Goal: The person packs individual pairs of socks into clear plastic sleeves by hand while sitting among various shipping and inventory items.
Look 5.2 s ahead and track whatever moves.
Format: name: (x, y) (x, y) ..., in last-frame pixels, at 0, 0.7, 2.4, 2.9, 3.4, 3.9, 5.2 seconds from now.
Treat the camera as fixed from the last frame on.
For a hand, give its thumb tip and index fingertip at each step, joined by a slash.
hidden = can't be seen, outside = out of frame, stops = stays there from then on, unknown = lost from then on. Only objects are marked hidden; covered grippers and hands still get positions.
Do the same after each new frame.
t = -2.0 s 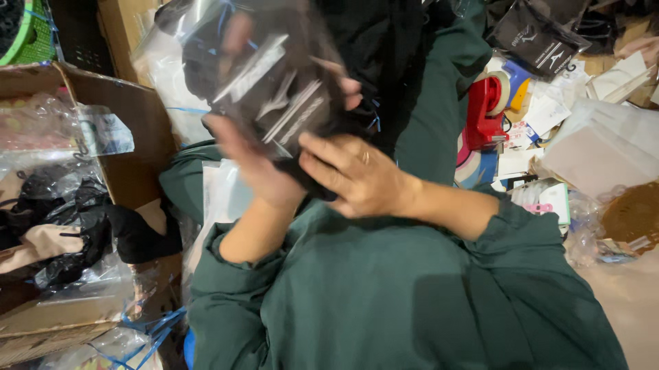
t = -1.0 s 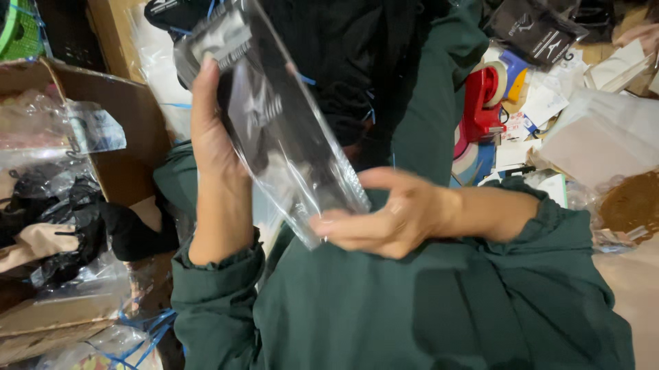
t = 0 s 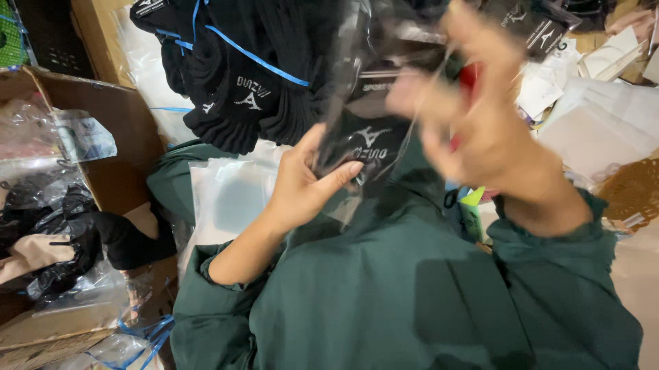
black sock pair with label: (379, 108) (469, 186) (430, 142) hidden hidden hidden hidden
clear plastic sleeve: (376, 115) (459, 177) (416, 136) hidden hidden hidden hidden
black sock pair with label: hidden hidden hidden (340, 79) (364, 66) (388, 53) hidden
clear plastic sleeve: hidden hidden hidden hidden (151, 173) (175, 166) (165, 90)
left hand: (358, 164)/(348, 150) (431, 206)/(438, 142) (352, 187)/(370, 191) (222, 224)/(199, 221) (178, 204)/(181, 218) (202, 205)/(203, 213) (145, 101)/(154, 112)
right hand: (440, 104)/(411, 87) (479, 185)/(482, 155) (428, 139)/(444, 125) (358, 93)/(335, 60) unknown

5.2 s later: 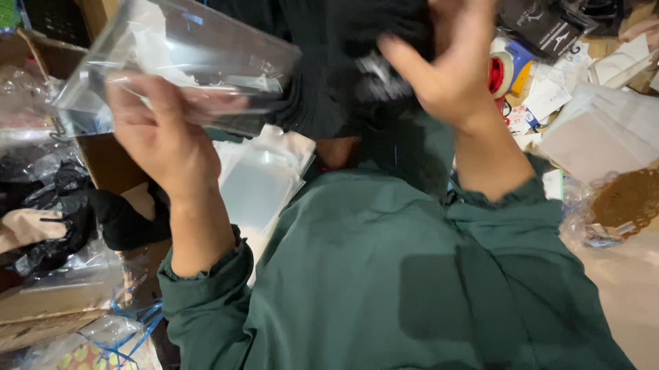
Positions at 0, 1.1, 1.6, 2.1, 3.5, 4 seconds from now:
black sock pair with label: hidden (257, 112) (284, 60) (281, 129) (453, 168) (402, 179)
clear plastic sleeve: (180, 67) (179, 66) (284, 66) (285, 139) (434, 164) (402, 158)
left hand: (158, 78)/(166, 90) (253, 141)/(277, 94) (341, 142)/(363, 102) (224, 64)/(243, 39) (404, 189)/(421, 161) (352, 133)/(377, 144)

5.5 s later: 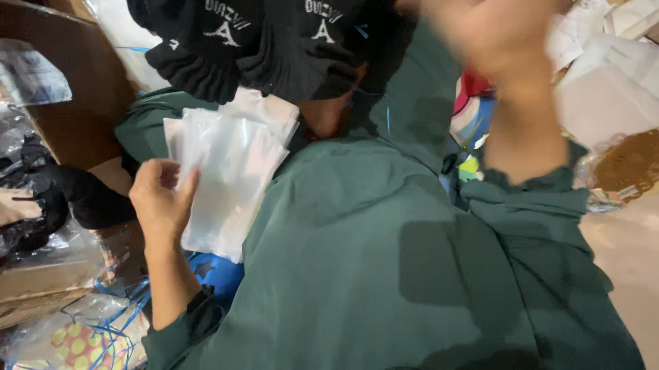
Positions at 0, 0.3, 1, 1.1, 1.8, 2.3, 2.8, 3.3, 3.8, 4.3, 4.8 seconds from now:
black sock pair with label: hidden (359, 43) (361, 31) (361, 30) (363, 33) (290, 96) (299, 128) (275, 109) (267, 59) (237, 38) (258, 110)
clear plastic sleeve: hidden hidden (190, 152) (186, 142) (146, 92) (198, 131) (188, 84) (238, 64) (242, 35) (250, 50) (258, 121)
left hand: (196, 169)/(180, 170) (186, 181)/(184, 185) (195, 163)/(201, 175) (193, 163)/(204, 173) (150, 182)/(178, 143) (182, 140)/(176, 144) (164, 73)/(172, 81) (213, 130)/(244, 24) (287, 147)/(296, 94) (294, 121)/(343, 74) (163, 40)/(198, 12)

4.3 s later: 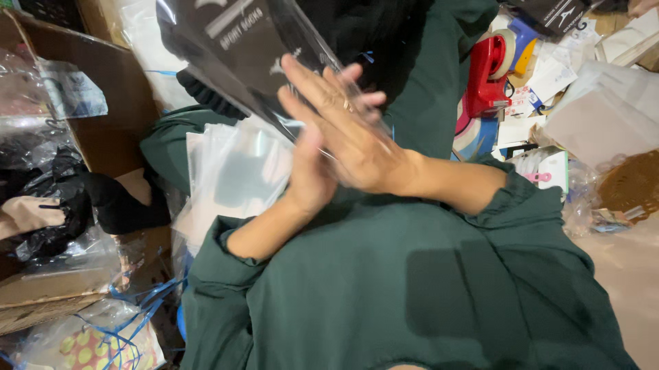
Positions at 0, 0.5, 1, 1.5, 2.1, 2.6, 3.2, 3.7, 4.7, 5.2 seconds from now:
black sock pair with label: (263, 57) (278, 118) (331, 155) (375, 100) (398, 153) (394, 162) (389, 154) (387, 149) hidden hidden
clear plastic sleeve: (273, 67) (278, 128) (331, 165) (369, 110) (397, 173) (392, 145) (390, 134) (388, 132) hidden hidden
black sock pair with label: hidden hidden hidden hidden hidden hidden hidden hidden (339, 78) (357, 52)
left hand: (310, 127)/(354, 88) (201, 58)/(230, 36) (328, 130)/(319, 100) (352, 158)/(340, 132) (361, 182)/(356, 106) (353, 113)/(377, 97) (339, 120)/(372, 116) (351, 141)/(372, 127) (206, 194)/(205, 190) (216, 198)/(199, 184)
right hand: (317, 141)/(300, 100) (340, 190)/(330, 207) (331, 126)/(342, 101) (428, 62)/(425, 47) (428, 165)/(419, 129) (424, 95)/(419, 95) (507, 104)/(499, 104) (451, 117)/(442, 103) (335, 103)/(333, 77) (365, 75)/(354, 49)

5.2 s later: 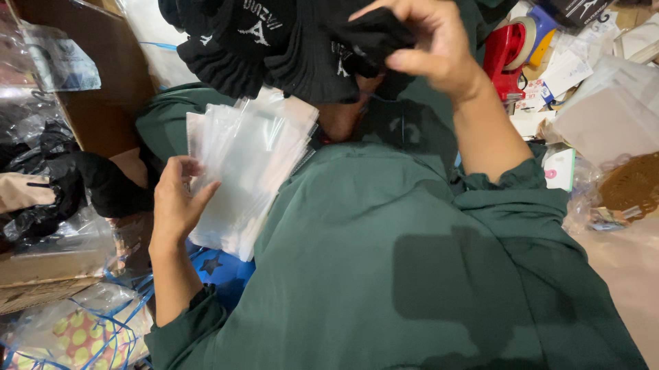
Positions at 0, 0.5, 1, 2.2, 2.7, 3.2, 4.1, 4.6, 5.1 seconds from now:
black sock pair with label: (376, 36) (359, 54) (351, 57) (351, 57) (351, 57) (351, 57) hidden hidden hidden
clear plastic sleeve: hidden hidden hidden hidden hidden hidden (212, 151) (242, 167) (168, 62)
stack of clear plastic sleeves: (247, 170) (242, 169) (233, 176) (224, 171) (177, 213) (121, 155) (255, 163) stops
left hand: (216, 184)/(198, 169) (237, 189)/(212, 176) (242, 189)/(223, 181) (229, 203)/(184, 163) (207, 280)/(198, 260) (178, 205)/(107, 173) (214, 157)/(206, 151) (258, 204)/(255, 202) (143, 104)/(144, 98)
right hand: (386, 63)/(375, 33) (359, 67)/(362, 40) (270, 146)/(245, 118) (251, 174)/(238, 166) (236, 171)/(218, 151) (283, 234)/(290, 193) unknown

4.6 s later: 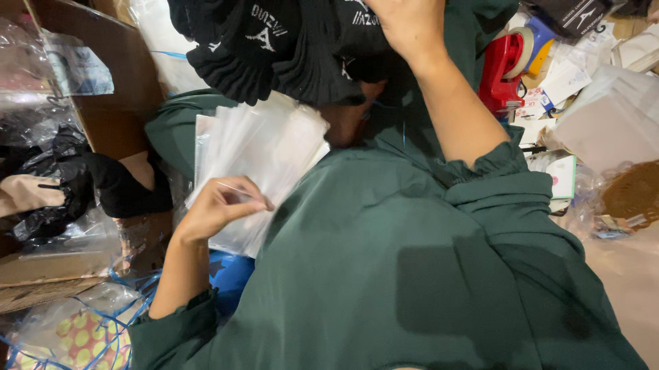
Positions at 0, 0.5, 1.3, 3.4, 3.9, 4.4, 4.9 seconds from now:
black sock pair with label: hidden hidden (255, 88) (392, 84) (439, 123) (432, 152) (379, 151)
clear plastic sleeve: (247, 170) (181, 66) (234, 57) (388, 95) (412, 130) (427, 134) (383, 129)
left hand: (262, 206)/(259, 204) (156, 104)/(158, 99) (202, 94)/(268, 50) (356, 157)/(347, 140) (377, 149)/(376, 113) (394, 125)/(422, 101) (336, 96)/(357, 108)

